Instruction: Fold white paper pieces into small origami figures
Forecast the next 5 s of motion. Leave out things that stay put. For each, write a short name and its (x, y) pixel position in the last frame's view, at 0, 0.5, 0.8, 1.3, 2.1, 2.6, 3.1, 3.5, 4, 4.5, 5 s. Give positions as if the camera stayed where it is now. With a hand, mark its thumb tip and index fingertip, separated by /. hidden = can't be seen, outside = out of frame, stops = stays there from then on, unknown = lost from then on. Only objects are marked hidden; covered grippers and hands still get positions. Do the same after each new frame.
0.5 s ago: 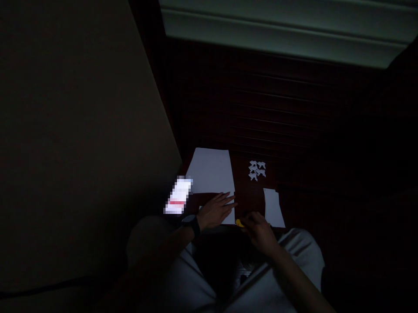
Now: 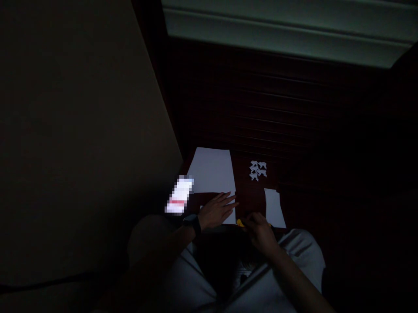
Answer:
yellow utility knife: (248, 224) (248, 225) (248, 226) (250, 228) (251, 236) (273, 201) (275, 201) (278, 207) (278, 208) (276, 204) (277, 204)
white paper square folded diagonally: (227, 212) (227, 212) hidden hidden (227, 213) (228, 212) (226, 210) (228, 208) (225, 192) (222, 197) (221, 197)
white rectangular paper offcut: hidden hidden hidden hidden hidden hidden (205, 209) (203, 212) (236, 206) (265, 203) (265, 203)
right hand: (247, 228)/(241, 218) (249, 229)/(241, 218) (250, 231)/(242, 219) (252, 235)/(243, 222) (251, 239)/(242, 228) (272, 202)/(273, 199) (274, 200)/(278, 200) (261, 203)/(262, 197) (244, 214)/(242, 217) (273, 208)/(274, 208) (277, 207)/(280, 205)

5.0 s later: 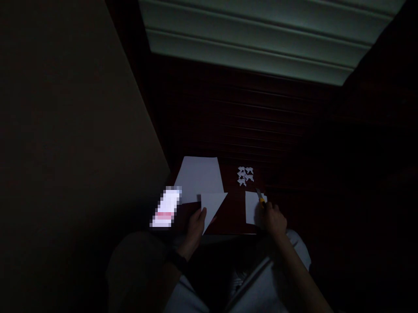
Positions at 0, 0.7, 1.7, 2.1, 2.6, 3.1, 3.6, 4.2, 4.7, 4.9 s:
white paper square folded diagonally: (211, 206) (211, 206) (218, 211) (216, 213) (219, 210) (226, 210) (222, 210) (224, 213) stops
left hand: (208, 209)/(210, 207) (206, 209)/(210, 208) (211, 204)/(221, 205) (209, 204)/(221, 207) (216, 205)/(222, 204) (223, 210)/(226, 209) (207, 203)/(208, 204) (204, 205)/(207, 206) stops
right hand: (266, 211)/(268, 208) (259, 207)/(263, 204) (236, 204)/(237, 197) (236, 204)/(233, 202) (237, 202)/(241, 193) (235, 209)/(239, 195) (237, 209)/(234, 207) (244, 210)/(242, 201) (244, 212)/(239, 209) (244, 216)/(239, 211)

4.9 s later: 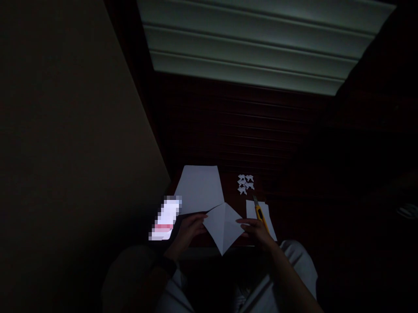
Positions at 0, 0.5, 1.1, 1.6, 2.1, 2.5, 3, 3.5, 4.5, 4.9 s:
white paper square folded diagonally: (224, 227) (228, 223) (229, 210) (236, 221) (233, 225) stops
left hand: (203, 218)/(207, 216) (206, 229)/(207, 224) (213, 226)/(214, 224) (225, 233)/(222, 221) (223, 220)/(222, 214) (224, 219)/(222, 213) (224, 219)/(223, 214) (224, 218)/(223, 213) (225, 220)/(224, 213) (222, 221)/(222, 215)
right hand: (245, 226)/(240, 221) (249, 232)/(244, 223) (245, 216)/(247, 209) (239, 215)/(238, 209) (231, 221)/(234, 212) (231, 221)/(236, 211) (231, 221)/(236, 210) (231, 218)/(234, 211) (233, 219)/(236, 211) (237, 213)/(235, 210)

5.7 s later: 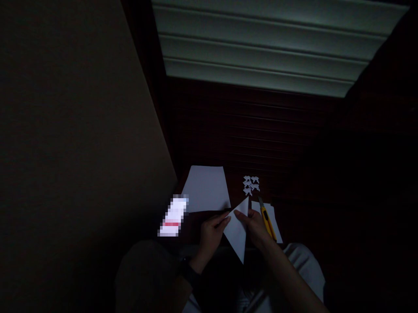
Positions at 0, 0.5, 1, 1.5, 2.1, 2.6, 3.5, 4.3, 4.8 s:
white paper square folded diagonally: (238, 229) (237, 229) (233, 228) (232, 228) (232, 233) (233, 237) (231, 236) (231, 240) (231, 242)
right hand: (239, 213)/(236, 213) (242, 209)/(239, 208) (245, 205)/(244, 205) (244, 203)/(244, 201) (237, 205)/(236, 203) (239, 203)/(238, 202) (238, 204)/(238, 203) (238, 203)/(238, 205) (238, 207)/(238, 209)

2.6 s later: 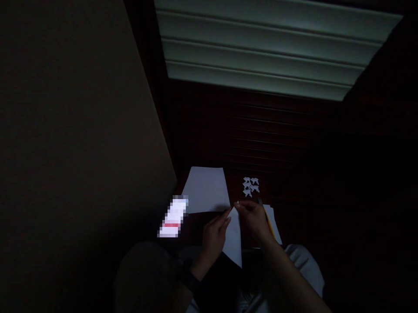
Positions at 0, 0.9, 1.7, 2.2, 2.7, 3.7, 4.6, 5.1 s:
right hand: (239, 204)/(237, 204) (238, 205)/(238, 204) (238, 204)/(238, 206) (237, 208)/(237, 211) (236, 218)/(235, 223) (237, 215)/(238, 217) (235, 219)/(237, 222) (235, 220)/(237, 226)

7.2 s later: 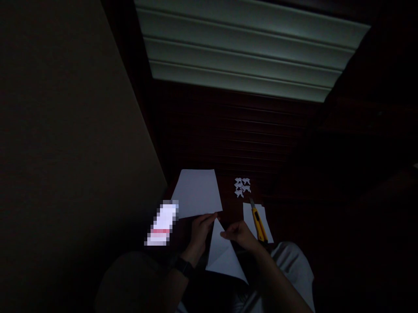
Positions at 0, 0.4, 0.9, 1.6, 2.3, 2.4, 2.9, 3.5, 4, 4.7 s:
white paper square folded diagonally: (222, 255) (224, 259) (229, 262) (225, 235) (221, 235) (221, 236) (220, 243) (221, 245) stops
left hand: (215, 215)/(217, 215) (224, 229)/(225, 228) (221, 228)/(220, 230) (221, 228)/(222, 218) (218, 223)/(218, 218) (217, 224)/(218, 218) (218, 227)/(220, 221) (220, 229)/(223, 224) stops
right hand: (224, 234)/(227, 240) (225, 237)/(229, 242) (227, 241)/(233, 245) (232, 220)/(232, 226) (230, 223)/(228, 232) (230, 224)/(227, 234) (227, 223)/(226, 212) (228, 227)/(226, 222) (228, 226)/(227, 224) (229, 224)/(228, 225)

